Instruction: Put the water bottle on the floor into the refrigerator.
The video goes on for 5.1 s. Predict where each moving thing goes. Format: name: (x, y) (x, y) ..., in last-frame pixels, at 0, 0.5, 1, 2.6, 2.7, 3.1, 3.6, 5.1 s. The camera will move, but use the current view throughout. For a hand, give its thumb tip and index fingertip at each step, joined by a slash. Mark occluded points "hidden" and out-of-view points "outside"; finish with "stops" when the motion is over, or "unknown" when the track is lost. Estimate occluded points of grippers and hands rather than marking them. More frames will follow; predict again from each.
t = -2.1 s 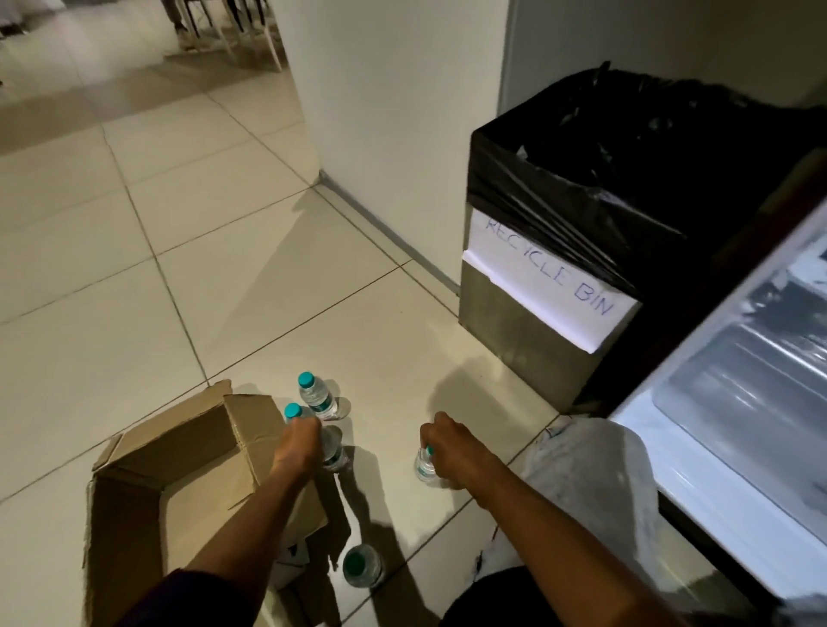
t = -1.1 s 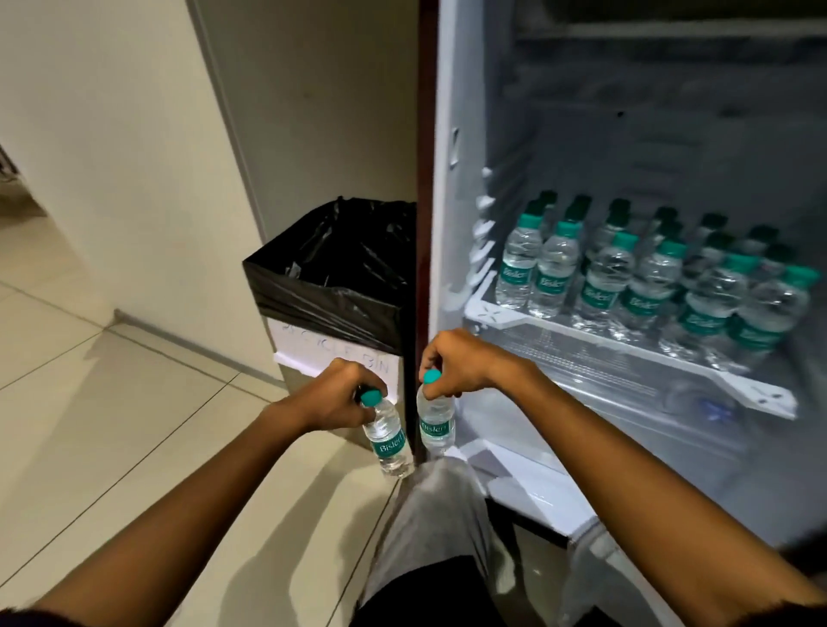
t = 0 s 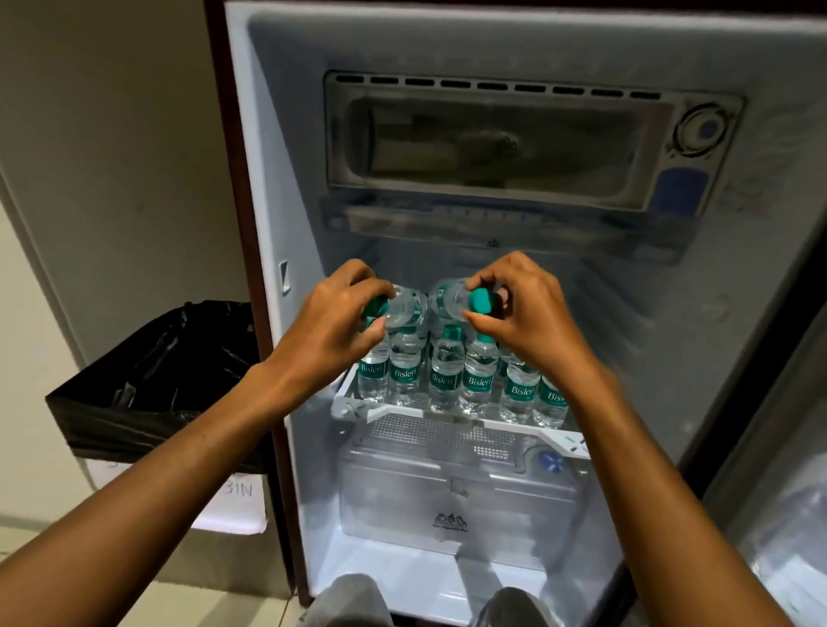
small water bottle with green cap: (399, 308) (403, 262) (398, 266) hidden (398, 286) hidden hidden hidden
small water bottle with green cap: (457, 300) (451, 274) (431, 262) (427, 290) (427, 290) (425, 288) hidden hidden
left hand: (385, 317)/(390, 291) (396, 288)/(396, 272) (393, 262)/(394, 249) unknown
right hand: (468, 314)/(472, 290) (453, 302)/(458, 281) (440, 253)/(447, 257) (424, 283)/(420, 280) (425, 284)/(422, 274) (431, 280)/(440, 253) (432, 318)/(449, 283) outside

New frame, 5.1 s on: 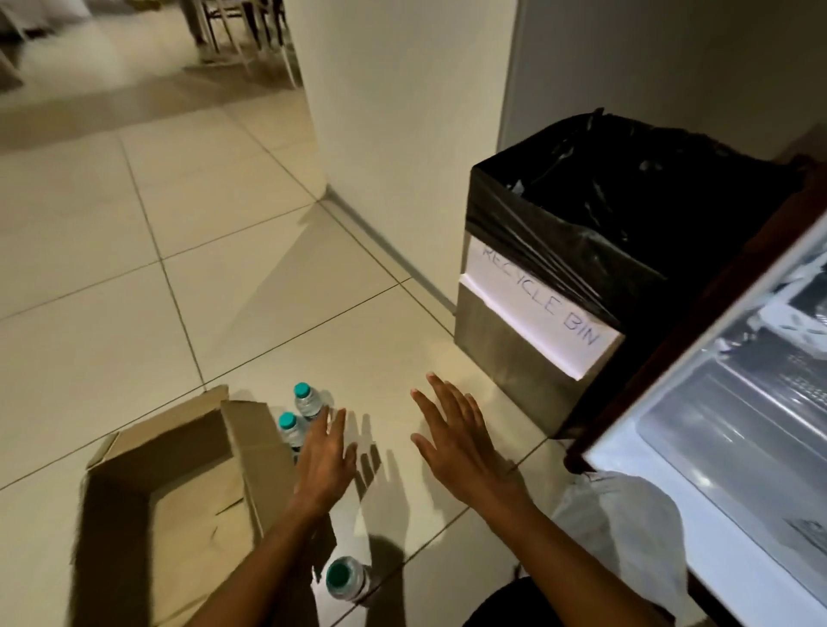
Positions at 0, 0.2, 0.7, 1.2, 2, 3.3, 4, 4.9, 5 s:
small water bottle with green cap: (295, 433) (295, 433) (301, 434) (300, 429) (299, 425) (451, 432) (717, 451) outside outside
small water bottle with green cap: (310, 402) (310, 402) (310, 402) (304, 395) (339, 415) (529, 428) (809, 462) hidden hidden
left hand: (354, 447)/(342, 411) (316, 445)/(295, 406) (293, 435)/(293, 424) (296, 432)/(291, 412) (292, 433)/(290, 404) (425, 423)/(433, 426) (722, 420)/(731, 391) outside outside
right hand: (412, 443)/(416, 394) (392, 445)/(394, 399) (355, 424)/(349, 389) (325, 422)/(294, 382) (357, 439)/(349, 407) (524, 414)/(528, 403) (816, 426)/(823, 415) unknown

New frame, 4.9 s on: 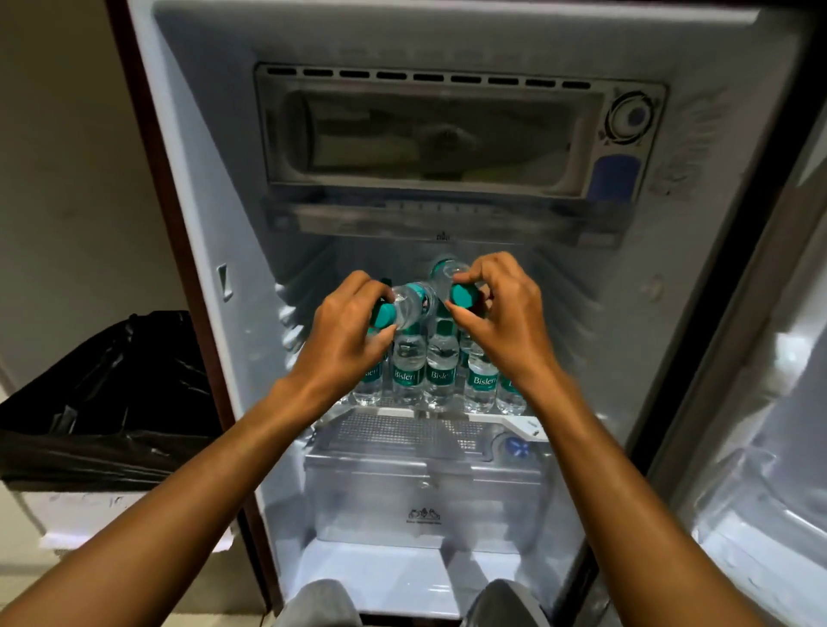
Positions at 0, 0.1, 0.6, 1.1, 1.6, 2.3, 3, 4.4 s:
small water bottle with green cap: (406, 305) (406, 295) (407, 266) (408, 266) (413, 276) (414, 286) stops
small water bottle with green cap: (454, 283) (452, 278) (444, 267) (443, 262) (446, 271) (440, 285) hidden hidden
left hand: (394, 324)/(390, 303) (399, 317)/(393, 299) (391, 289)/(391, 281) (399, 263)/(397, 261) (411, 269)/(422, 268) (420, 270)/(420, 276) (408, 280)/(397, 248) outside
right hand: (451, 306)/(461, 285) (450, 306)/(460, 287) (444, 290)/(447, 282) (434, 243)/(443, 238) (441, 271)/(451, 272) (433, 287)/(438, 284) (417, 281)/(435, 251) outside/(182, 555)

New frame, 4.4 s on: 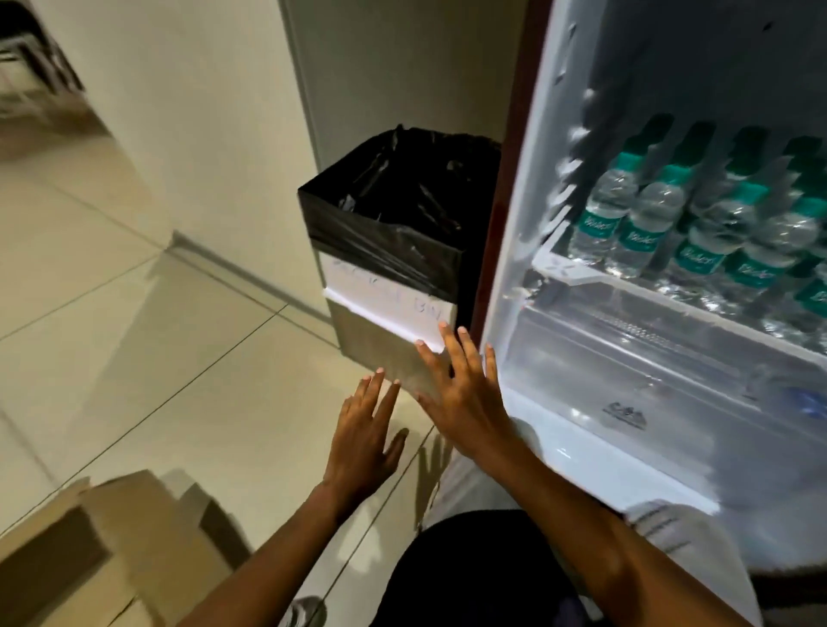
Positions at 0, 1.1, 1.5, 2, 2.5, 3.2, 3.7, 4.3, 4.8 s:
small water bottle with green cap: (305, 613) (275, 616) (301, 532) (434, 397) (644, 363) outside outside outside outside
left hand: (406, 434)/(396, 385) (273, 621)/(261, 599) (296, 531)/(292, 512) (419, 382)/(419, 364) (666, 328)/(644, 277) (780, 306)/(795, 233) outside outside/(801, 124) outside/(777, 133)
right hand: (412, 389)/(422, 341) (334, 466)/(335, 416) (351, 460)/(349, 415) (429, 421)/(435, 368) (603, 360)/(624, 329) outside outside outside outside

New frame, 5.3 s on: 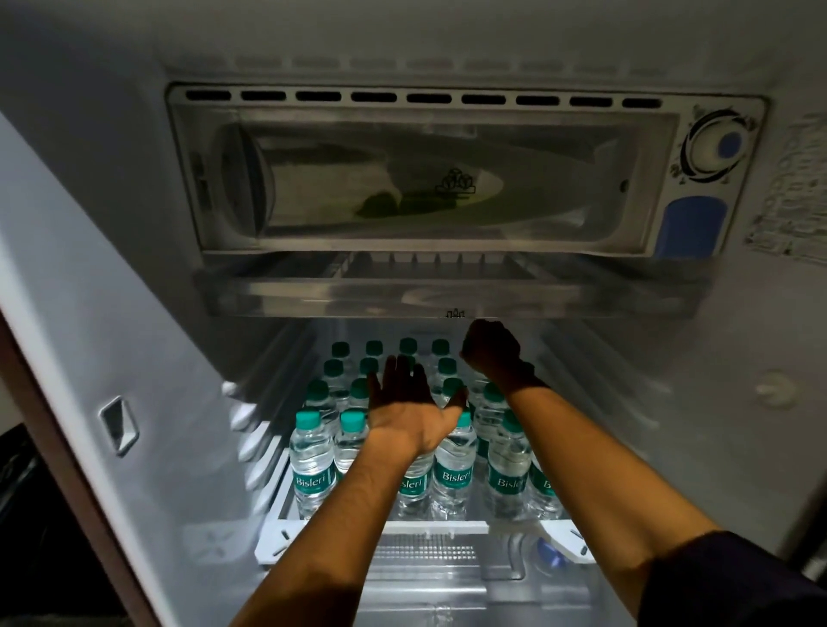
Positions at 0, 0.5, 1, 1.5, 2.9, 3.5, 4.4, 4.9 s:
left hand: (464, 391)/(417, 354) (468, 388)/(417, 352) (455, 457)/(420, 396) (432, 612)/(403, 537) (419, 625)/(384, 521) unknown
right hand: (469, 346)/(475, 340) (453, 356)/(470, 326) (465, 418)/(486, 383) (444, 578)/(471, 531) (446, 609)/(469, 517) unknown

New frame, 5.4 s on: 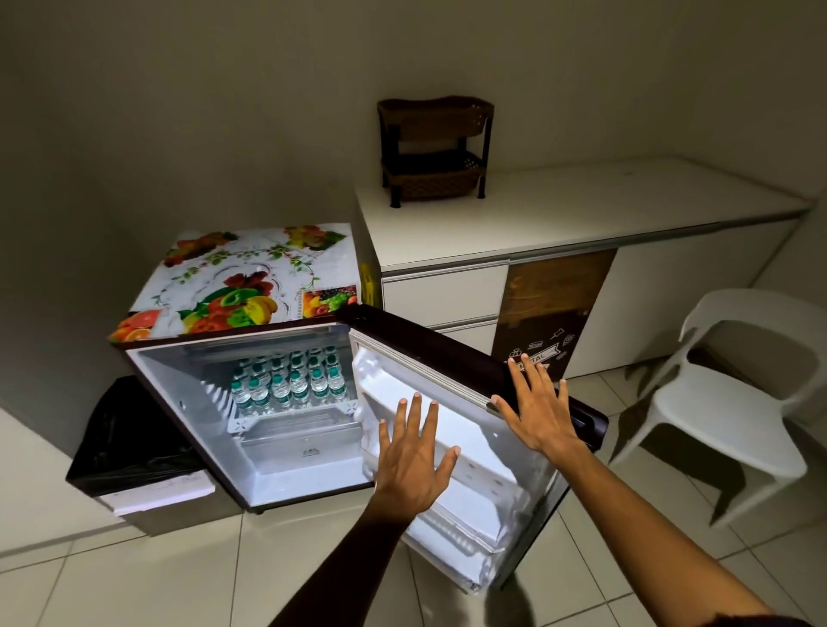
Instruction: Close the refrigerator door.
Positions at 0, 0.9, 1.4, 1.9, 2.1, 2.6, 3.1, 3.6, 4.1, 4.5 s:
maroon refrigerator door: (465, 446) (425, 475) (334, 488) (269, 497) (253, 488) (229, 468) (238, 419) (248, 385) (240, 384) (227, 395)
left hand: (456, 443)/(430, 398) (411, 460)/(391, 423) (301, 478)/(296, 462) (182, 530)/(173, 476) (151, 532)/(132, 475) (127, 509)/(109, 441) (133, 445)/(109, 389) (142, 413)/(123, 356) (138, 406)/(122, 358) (71, 469)/(42, 441)
right hand: (495, 395)/(513, 361) (445, 427)/(446, 429) (331, 467)/(325, 456) (240, 467)/(237, 428) (215, 461)/(220, 419) (180, 438)/(198, 398) (173, 383)/(195, 373) (190, 358)/(197, 348) (177, 360)/(191, 345) (106, 424)/(115, 378)

